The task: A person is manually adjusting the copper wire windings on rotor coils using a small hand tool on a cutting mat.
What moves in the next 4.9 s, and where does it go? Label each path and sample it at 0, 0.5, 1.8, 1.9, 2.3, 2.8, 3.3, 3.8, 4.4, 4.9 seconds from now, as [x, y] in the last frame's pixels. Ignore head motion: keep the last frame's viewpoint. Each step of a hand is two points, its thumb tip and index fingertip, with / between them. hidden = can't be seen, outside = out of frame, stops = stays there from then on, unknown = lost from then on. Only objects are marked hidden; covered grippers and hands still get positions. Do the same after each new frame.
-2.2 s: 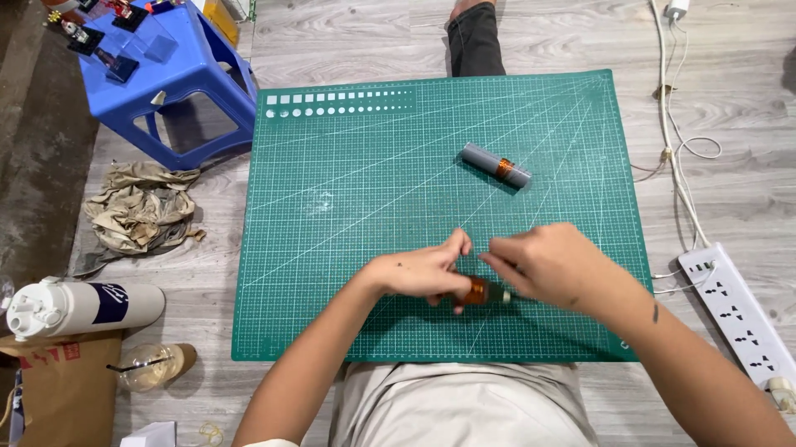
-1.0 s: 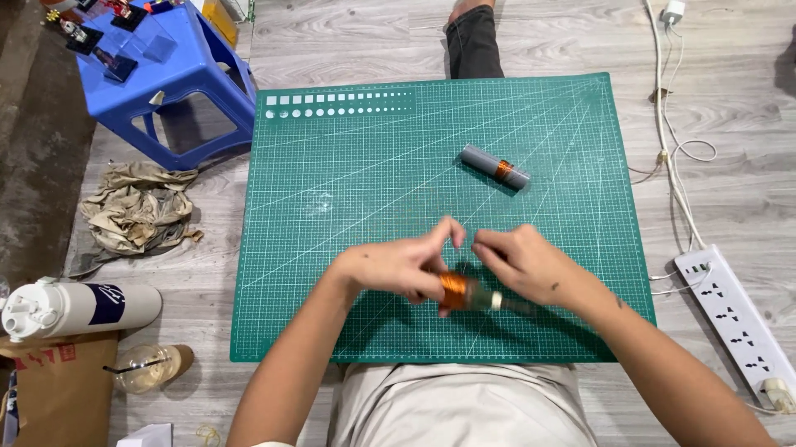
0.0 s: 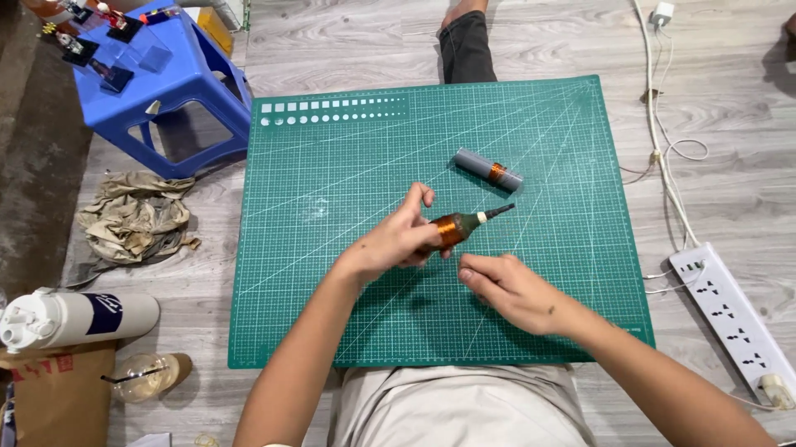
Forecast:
green spindle tool wound with copper wire: [445, 231] [455, 259] [447, 292] [446, 273] [431, 206] [408, 195] [420, 205] [413, 201] [409, 198] [403, 193]
left hand: [439, 235]/[436, 201] [450, 256]/[448, 227] [431, 292]/[447, 252] [439, 279]/[446, 239] [449, 210]/[448, 222] [409, 174]/[423, 180] [418, 185]/[434, 197] [409, 180]/[430, 193] [409, 178]/[423, 188] [405, 173]/[419, 183]
right hand: [467, 272]/[463, 297] [465, 274]/[454, 293] [476, 259]/[467, 266] [474, 278]/[471, 287] [465, 230]/[464, 239] [475, 195]/[465, 175] [469, 192]/[469, 185] [475, 197]/[474, 190] [513, 174]/[508, 151] [482, 188]/[480, 173]

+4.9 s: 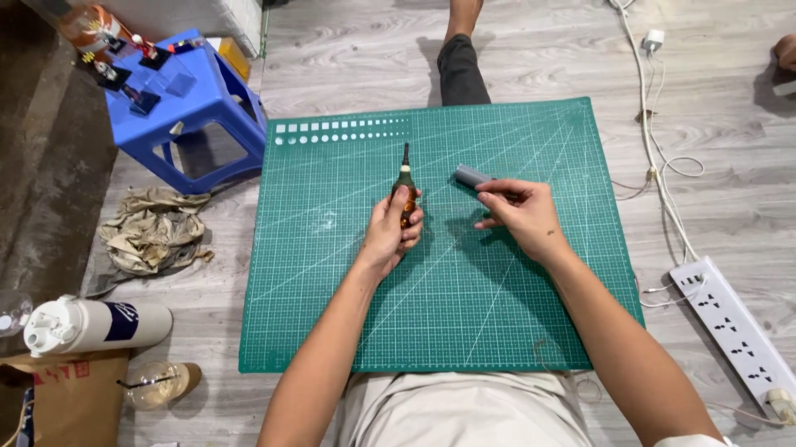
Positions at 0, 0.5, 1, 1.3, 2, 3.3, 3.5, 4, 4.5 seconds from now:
green spindle tool wound with copper wire: [404, 202] [399, 201] [395, 200] [396, 199] [399, 199] [394, 197] [391, 196] [386, 195] [383, 194]
left hand: [405, 183]/[419, 193] [397, 180]/[414, 189] [395, 181]/[411, 189] [395, 181]/[411, 189] [397, 180]/[411, 190] [394, 179]/[408, 187] [390, 178]/[406, 186] [384, 175]/[399, 184] [381, 174]/[396, 182]
right hand: [479, 196]/[476, 182] [508, 188]/[504, 160] [515, 179]/[509, 202] [542, 177]/[523, 164] [530, 167]/[529, 187] [524, 180]/[520, 144] [535, 164]/[530, 163] [536, 179]/[530, 153] [558, 159]/[545, 187]

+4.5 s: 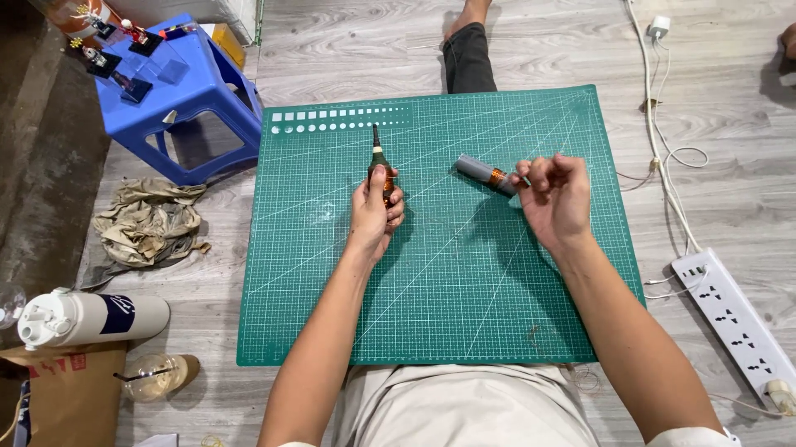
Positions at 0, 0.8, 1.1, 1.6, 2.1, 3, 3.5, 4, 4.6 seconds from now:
green spindle tool wound with copper wire: [382, 186] [391, 193] [370, 184] [407, 193] [448, 226] [460, 258] [444, 239] [450, 264] [458, 282]
left hand: [380, 165]/[395, 174] [393, 174]/[407, 185] [376, 167]/[391, 175] [429, 190]/[431, 195] [476, 236]/[469, 225] [442, 258]/[453, 224] [431, 243]/[435, 212] [437, 262]/[441, 234] [445, 280]/[450, 249]
right hand: [562, 150]/[548, 179] [577, 196]/[586, 219] [636, 261]/[679, 295] [721, 290]/[744, 263] [482, 249]/[481, 270] [495, 275]/[486, 273] [477, 297]/[461, 292] [477, 274]/[459, 267] [477, 257]/[471, 256]

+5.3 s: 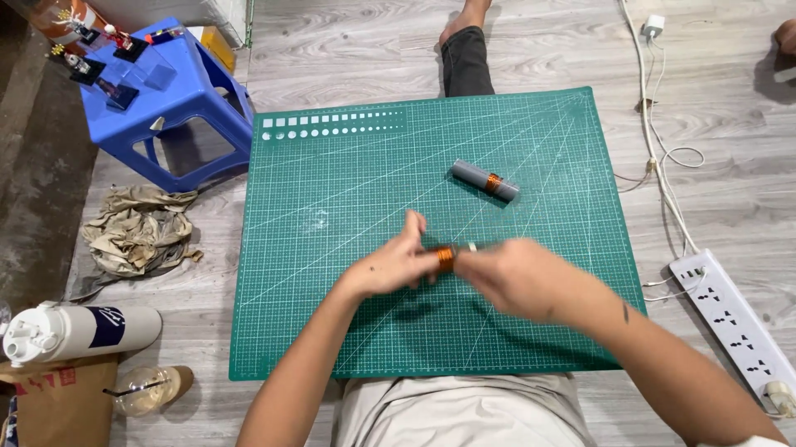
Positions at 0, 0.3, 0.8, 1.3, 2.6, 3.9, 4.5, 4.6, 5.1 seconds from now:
green spindle tool wound with copper wire: [443, 258] [448, 288] [443, 261] [428, 262] [407, 258] [377, 259] [397, 309] [399, 312] [385, 255]
left hand: [432, 258]/[429, 230] [434, 287]/[444, 248] [433, 267]/[432, 229] [437, 260]/[424, 237] [399, 265]/[395, 231] [368, 266]/[361, 237] [395, 314]/[389, 279] [398, 315]/[392, 281] [393, 260]/[399, 252]
right hand: [468, 268]/[459, 271] [469, 248]/[459, 249] [476, 267]/[484, 276] [486, 254]/[471, 220] [442, 288]/[433, 290] [424, 298]/[409, 300] [415, 251]/[418, 259] [409, 251]/[419, 257] [414, 296]/[405, 253]

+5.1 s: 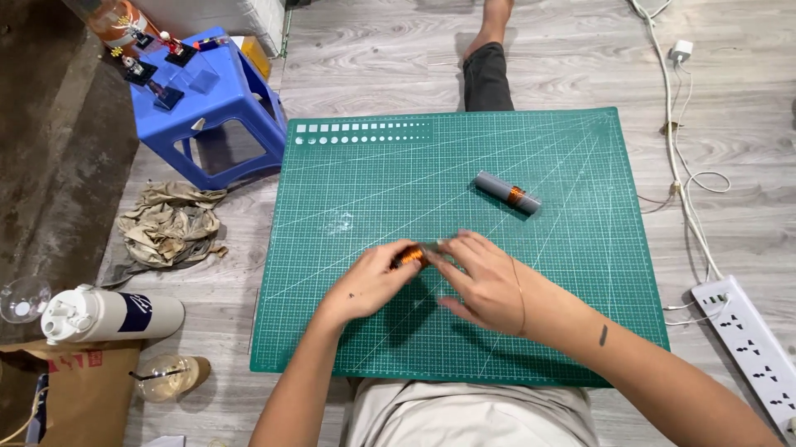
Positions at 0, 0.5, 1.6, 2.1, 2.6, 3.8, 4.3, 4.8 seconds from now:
green spindle tool wound with copper wire: [409, 257] [375, 239] [294, 210] [207, 187] [416, 236] [444, 269] [455, 295] [455, 302]
left hand: [418, 262]/[423, 255] [369, 235]/[388, 215] [282, 196]/[299, 186] [183, 170]/[204, 161] [433, 239]/[438, 220] [437, 296]/[437, 237] [444, 319]/[451, 259] [441, 323]/[448, 264]
right hand: [436, 298]/[430, 255] [501, 325]/[489, 345] [750, 338]/[738, 348] unknown

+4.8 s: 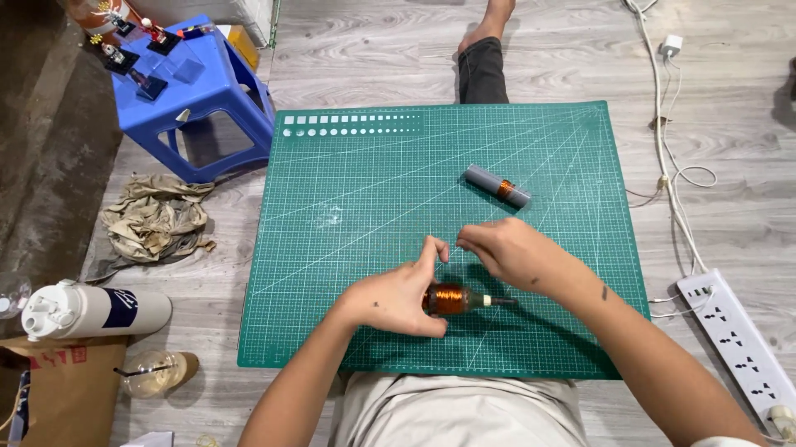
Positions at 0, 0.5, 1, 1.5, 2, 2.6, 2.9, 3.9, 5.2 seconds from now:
green spindle tool wound with copper wire: [448, 299] [451, 285] [437, 257] [447, 254] [474, 294] [470, 285] [466, 299] [462, 239] [443, 193]
left hand: [434, 320]/[441, 260] [442, 310]/[442, 247] [443, 284]/[430, 226] [442, 268]/[434, 221] [471, 320]/[467, 251] [475, 305]/[464, 247] [464, 316]/[461, 259] [477, 202]/[473, 197] [437, 189]/[458, 184]
right hand: [469, 242]/[459, 239] [469, 271]/[457, 264] [473, 287]/[459, 290] [470, 286]/[456, 283] [491, 235]/[511, 248] [503, 278]/[467, 268] [480, 268]/[481, 273] [483, 243]/[478, 215] [485, 213]/[493, 185]

